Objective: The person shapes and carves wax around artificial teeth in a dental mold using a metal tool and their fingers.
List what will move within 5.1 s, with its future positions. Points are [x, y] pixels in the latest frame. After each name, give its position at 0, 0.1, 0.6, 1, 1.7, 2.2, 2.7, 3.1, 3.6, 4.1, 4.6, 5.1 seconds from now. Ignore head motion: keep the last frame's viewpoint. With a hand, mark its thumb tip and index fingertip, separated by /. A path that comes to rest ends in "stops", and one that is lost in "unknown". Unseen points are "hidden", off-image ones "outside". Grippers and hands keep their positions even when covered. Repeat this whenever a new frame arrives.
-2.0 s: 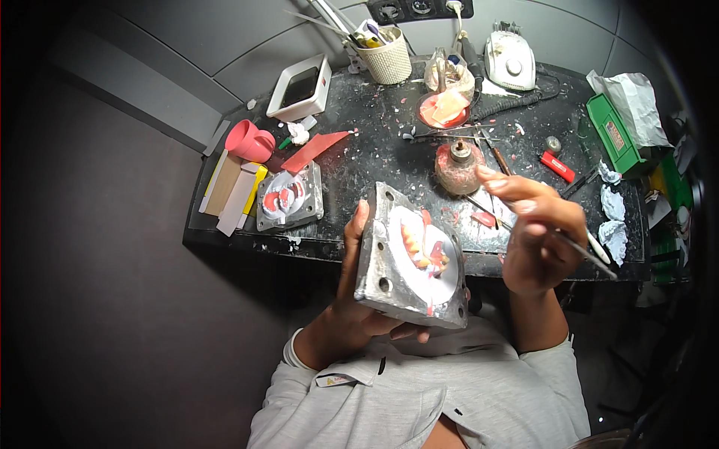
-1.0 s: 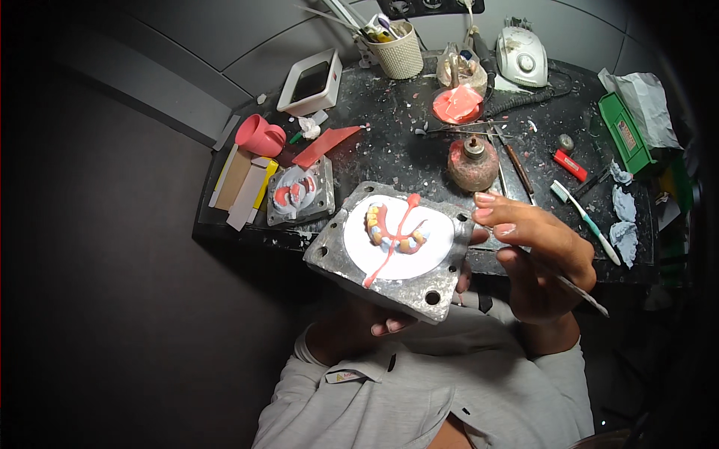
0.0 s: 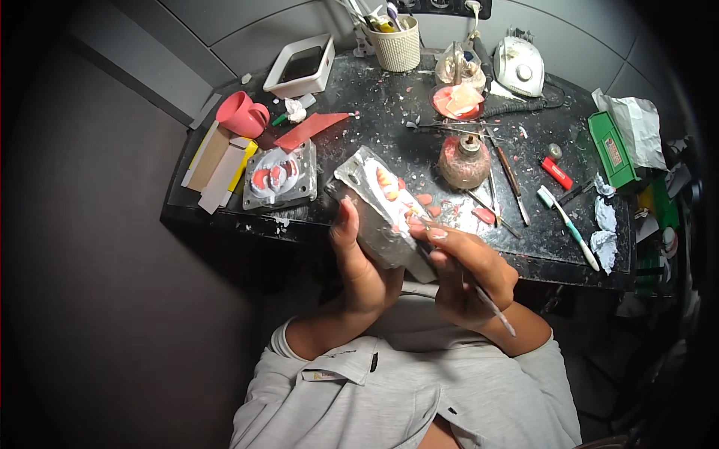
square metal dental flask with wax denture and yellow teeth: [384, 211] [383, 223] [391, 234] [400, 239] [383, 227] [388, 236] [382, 236] [382, 238] [383, 233] [370, 233] stops
slim metal wax carving tool: [465, 277] [457, 285] [491, 281] [497, 282] [493, 262] [490, 281] [471, 302] [474, 296] [552, 244] [483, 269] [480, 274] [488, 269]
left hand: [330, 198]/[399, 174] [325, 203]/[402, 185] [363, 249]/[405, 189] [357, 237]/[413, 204] [356, 226]/[401, 187] [388, 270]/[418, 203] [374, 278]/[405, 209] [365, 272]/[404, 209] [315, 223]/[412, 202] [370, 267]/[411, 198] [361, 267]/[406, 198] [340, 246]/[406, 200]
right hand: [430, 247]/[434, 227] [422, 258]/[425, 239] [453, 292]/[452, 242] [482, 319]/[452, 247] [446, 247]/[450, 223] [437, 257]/[440, 243] [422, 268]/[426, 252] [420, 265]/[425, 246] [512, 279]/[517, 227] [436, 256]/[434, 237] stops

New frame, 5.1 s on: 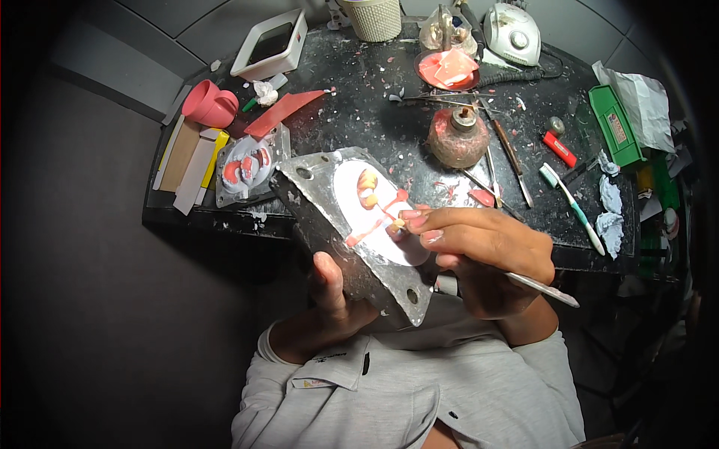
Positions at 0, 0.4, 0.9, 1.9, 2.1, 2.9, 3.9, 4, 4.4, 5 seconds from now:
square metal dental flask with wax denture and yellow teeth: [356, 230] [367, 226] [365, 225] [367, 223] [374, 222] [378, 225] [382, 223] [377, 222] [359, 229] [359, 234]
slim metal wax carving tool: [492, 271] [477, 291] [467, 292] [480, 277] [493, 269] [499, 252] [491, 295] [554, 262] [566, 243] [546, 198]
left hand: [309, 258]/[392, 183] [267, 210]/[398, 185] [276, 209]/[386, 178] [275, 204]/[375, 171] [282, 197]/[399, 177] [297, 188]/[408, 194] [306, 184]/[407, 184] [305, 182]/[410, 185] [281, 173]/[416, 162] [348, 166]/[440, 163]
right hand: [431, 251]/[429, 232] [425, 269]/[420, 245] [428, 264]/[418, 242] [435, 249]/[427, 240] [433, 255]/[431, 234] [436, 244]/[435, 239] [443, 271]/[420, 246] [499, 266]/[462, 233] [560, 245]/[524, 174] [531, 187]/[520, 162]

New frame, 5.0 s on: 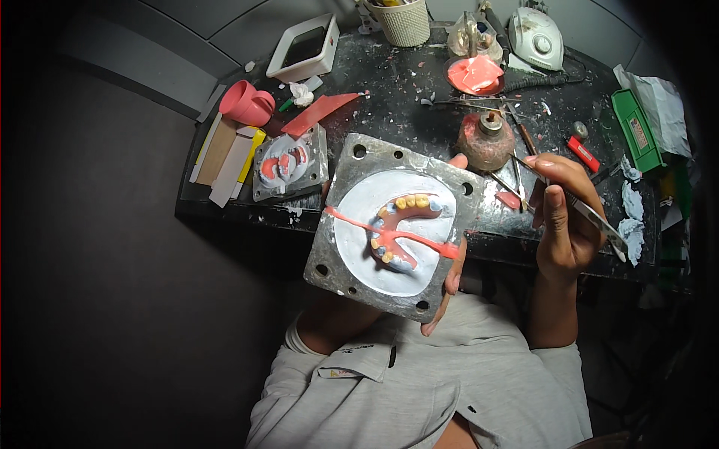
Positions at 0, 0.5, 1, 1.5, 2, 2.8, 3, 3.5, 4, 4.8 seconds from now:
square metal dental flask with wax denture and yellow teeth: [393, 228] [399, 235] [400, 236] [397, 236] [404, 243] [402, 242] [399, 240] [405, 244] [401, 260] [390, 251]
slim metal wax carving tool: [566, 199] [550, 207] [550, 209] [556, 209] [509, 291] [509, 293] [514, 293] [600, 232] [601, 242] [578, 233]
left hand: [384, 165]/[470, 165] [416, 170]/[480, 170] [412, 171]/[480, 173] [421, 174]/[480, 171] [299, 198]/[451, 171] [314, 196]/[447, 181] [317, 187]/[435, 182] [313, 201]/[457, 174] [304, 260]/[421, 168] [309, 271]/[414, 160]
right hand: [552, 188]/[542, 164] [524, 197]/[515, 180] [525, 199]/[516, 182] [532, 208]/[527, 187] [456, 286]/[462, 266] [460, 284]/[467, 267] [465, 281]/[472, 266] [608, 244]/[587, 214] [601, 243]/[582, 205] [563, 218]/[552, 198]

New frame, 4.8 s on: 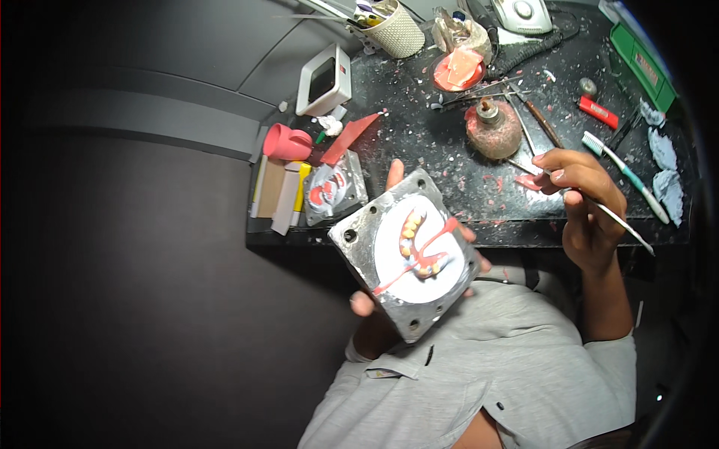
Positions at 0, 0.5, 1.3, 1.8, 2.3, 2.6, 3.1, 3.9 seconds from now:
square metal dental flask with wax denture and yellow teeth: [407, 254] [386, 229] [422, 228] [426, 235] [424, 235] [426, 235] [438, 224] [435, 221]
slim metal wax carving tool: [592, 203] [589, 216] [578, 197] [578, 194] [583, 196] [581, 194] [552, 220] [476, 241]
left hand: [334, 278]/[421, 167] [426, 272]/[333, 173] [399, 291]/[435, 160] [403, 297]/[427, 191] [391, 303]/[408, 204] [398, 295]/[413, 203] [419, 277]/[452, 190] [421, 263]/[449, 186]
right hand: [569, 191]/[557, 171] [565, 209]/[555, 184] [562, 187]/[546, 165] [562, 186]/[548, 165] [565, 189]/[552, 167] [563, 187]/[552, 165] [537, 221]/[514, 180] [437, 246]/[416, 194]

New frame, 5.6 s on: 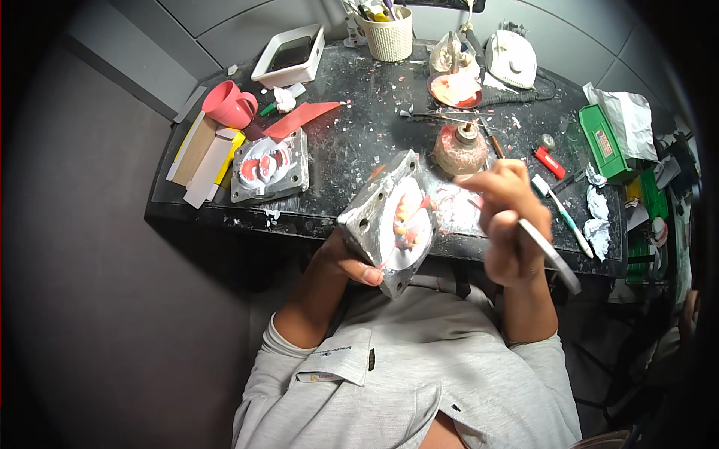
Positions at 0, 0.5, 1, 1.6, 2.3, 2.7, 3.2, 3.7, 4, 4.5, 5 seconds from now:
square metal dental flask with wax denture and yellow teeth: [390, 222] [369, 211] [368, 215] [377, 224] [375, 222] [368, 215] [346, 198] stops
slim metal wax carving tool: [520, 222] [544, 197] [537, 198] [532, 201] [531, 203] [529, 203] [524, 204] stops
left hand: [379, 275]/[408, 177] [405, 264]/[349, 157] [418, 262]/[342, 157] [428, 265]/[334, 171] [421, 248]/[346, 163] [411, 260]/[366, 159] [324, 238]/[341, 142] [286, 214]/[342, 148] stops
right hand: [486, 221]/[458, 181] [530, 173]/[499, 164] [518, 176]/[492, 175] [512, 179]/[489, 179] [512, 181]/[489, 181] [510, 181]/[486, 182] stops

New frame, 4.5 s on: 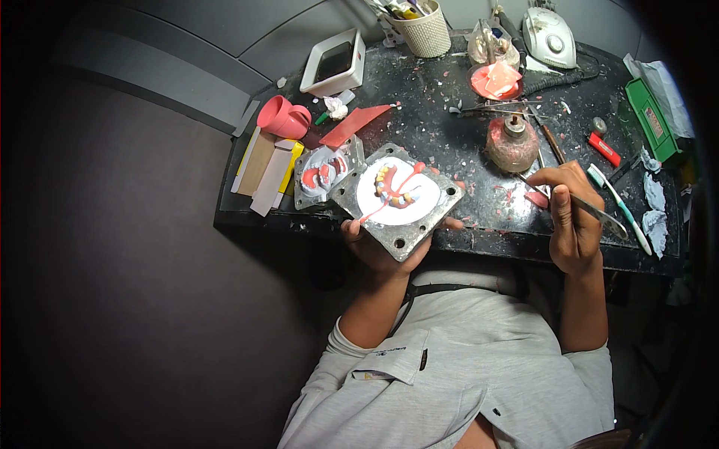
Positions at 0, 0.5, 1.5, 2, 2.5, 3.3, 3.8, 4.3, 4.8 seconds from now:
square metal dental flask with wax denture and yellow teeth: [398, 201] [397, 201] [405, 205] [411, 216] [417, 216] [428, 214] [418, 216] [400, 207] [406, 182]
slim metal wax carving tool: [573, 201] [572, 201] [467, 249] [457, 255] [455, 257] [459, 252] [464, 250] [619, 208] [648, 204]
left hand: [345, 219]/[393, 153] [341, 220]/[394, 152] [382, 186]/[433, 187] [407, 195]/[430, 195] [404, 197]/[431, 200] [410, 188]/[439, 187] [400, 189]/[437, 187] [379, 183]/[457, 192] [381, 160]/[443, 159]
right hand: [556, 182]/[537, 180] [557, 181]/[537, 179] [442, 237]/[436, 221] [430, 247]/[420, 233] [433, 250]/[419, 227] [434, 241]/[421, 227] [440, 237]/[427, 221] [607, 197]/[594, 171] [639, 188]/[622, 170]

